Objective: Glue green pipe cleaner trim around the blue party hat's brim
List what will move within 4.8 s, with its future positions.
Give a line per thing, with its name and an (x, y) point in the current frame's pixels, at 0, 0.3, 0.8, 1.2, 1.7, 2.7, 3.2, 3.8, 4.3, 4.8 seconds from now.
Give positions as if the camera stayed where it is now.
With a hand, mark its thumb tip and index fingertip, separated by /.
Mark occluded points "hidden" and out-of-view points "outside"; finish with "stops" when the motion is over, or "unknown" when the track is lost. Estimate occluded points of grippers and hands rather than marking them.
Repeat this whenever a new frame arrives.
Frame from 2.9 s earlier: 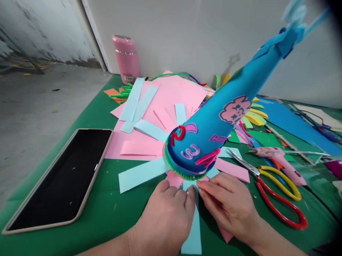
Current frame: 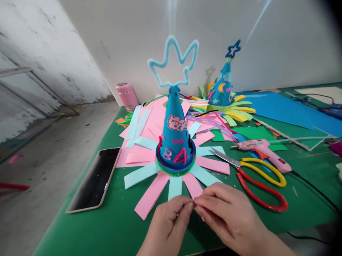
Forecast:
red and yellow scissors: (251, 173) (251, 173) (251, 173) (251, 173) (251, 173) (259, 172) (242, 190) (217, 217) (214, 217) (213, 217)
small white pearl beads: hidden hidden (173, 205) (170, 203) (168, 197) (155, 193) (150, 191) (154, 197) (155, 198) (152, 202)
left hand: (195, 204)/(198, 217) (195, 203)/(192, 223) (191, 195)/(199, 212) (192, 196)/(197, 205) (188, 191)/(191, 201) (172, 182)/(174, 185) (168, 178)/(171, 186) (172, 182)/(174, 191) (172, 185)/(174, 194) (170, 190)/(171, 198)
right hand: (201, 210)/(195, 210) (196, 213)/(195, 215) (195, 204)/(181, 192) (194, 203)/(181, 191) (194, 199)/(182, 192) (267, 177)/(263, 172) unknown

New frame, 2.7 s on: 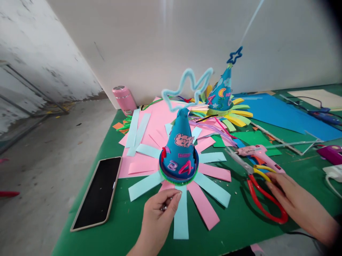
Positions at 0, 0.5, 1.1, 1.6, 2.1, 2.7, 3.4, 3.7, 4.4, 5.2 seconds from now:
red and yellow scissors: (258, 178) (243, 197) (221, 224) (222, 228) (221, 227) (220, 224) (212, 221) (212, 220) (209, 218) (210, 216)
small white pearl beads: (164, 208) (161, 209) (166, 216) (166, 216) (164, 220) (158, 223) (159, 219) (158, 217) (159, 216) hidden
left hand: (180, 196)/(182, 197) (178, 194)/(181, 202) (182, 200)/(184, 207) (183, 202)/(184, 209) (180, 207)/(182, 214) (175, 208)/(179, 214) (175, 205)/(177, 208) (173, 204)/(175, 206) (173, 202)/(175, 205) (175, 197)/(171, 211)

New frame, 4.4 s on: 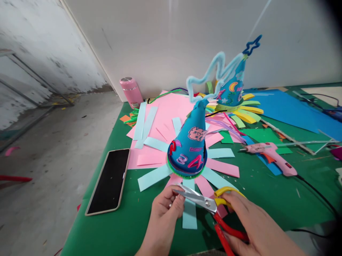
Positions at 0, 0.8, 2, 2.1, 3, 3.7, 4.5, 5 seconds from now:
blue party hat with crown topper: (191, 144) (191, 144) (191, 144) (191, 144) (191, 144) (184, 145) stops
red and yellow scissors: (218, 210) (218, 209) (227, 207) (233, 204) (248, 165) (252, 169) stops
pink hot glue gun: (269, 153) (269, 153) (269, 153) (269, 153) (269, 153) (269, 153) (269, 151) (261, 157)
left hand: (184, 193)/(185, 196) (186, 189)/(181, 201) (179, 187)/(180, 198) (177, 186)/(179, 196) (188, 185)/(188, 190) (177, 188)/(178, 191) (176, 189)/(178, 192) (185, 201)/(189, 202)
right hand: (230, 225)/(220, 196) (230, 222)/(221, 197) (239, 218)/(232, 194) (246, 217)/(240, 192) (250, 179)/(251, 167) (207, 231)/(196, 213) (277, 163)/(280, 158) unknown

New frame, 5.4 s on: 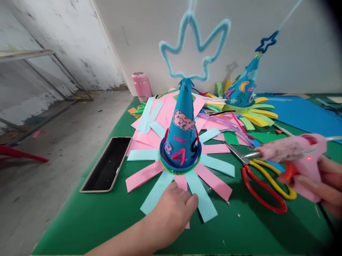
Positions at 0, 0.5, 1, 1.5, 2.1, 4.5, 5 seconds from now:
pink hot glue gun: (262, 167) (246, 173) (224, 184) (225, 182) (223, 182) hidden (298, 156)
left hand: (189, 205)/(193, 210) (183, 208)/(189, 211) (192, 209)/(193, 212) (193, 212)/(195, 211) (192, 213)/(195, 211) (190, 206)/(196, 208) (191, 204)/(197, 205)

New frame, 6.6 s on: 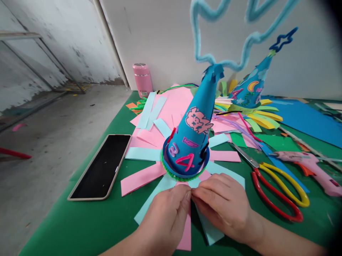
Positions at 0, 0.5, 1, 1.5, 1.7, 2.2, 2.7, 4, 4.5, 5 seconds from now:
left hand: (190, 193)/(189, 210) (185, 198)/(193, 195) (184, 209)/(193, 195) (185, 208)/(194, 196) (185, 208)/(192, 197) (184, 212)/(191, 202) (185, 212)/(190, 204) (184, 211)/(192, 201) (182, 209)/(192, 195) (184, 210)/(193, 196)
right hand: (196, 198)/(194, 196) (200, 185)/(199, 187) (197, 181)/(198, 185) (202, 179)/(203, 183) (195, 185)/(195, 189) (193, 181)/(192, 184) (193, 182)/(191, 183) (195, 186)/(190, 184) (194, 180)/(207, 179) (192, 178)/(206, 177)

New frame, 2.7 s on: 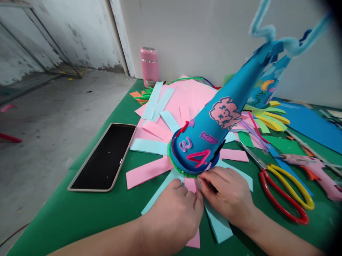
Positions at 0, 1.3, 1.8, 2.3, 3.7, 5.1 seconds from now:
left hand: (191, 208)/(197, 200) (191, 207)/(199, 197) (190, 205)/(200, 192) (191, 206)/(201, 193) unknown
right hand: (202, 179)/(199, 179) (204, 183)/(199, 180) (203, 176)/(218, 176) (201, 175)/(217, 174) outside (235, 196)/(231, 205)

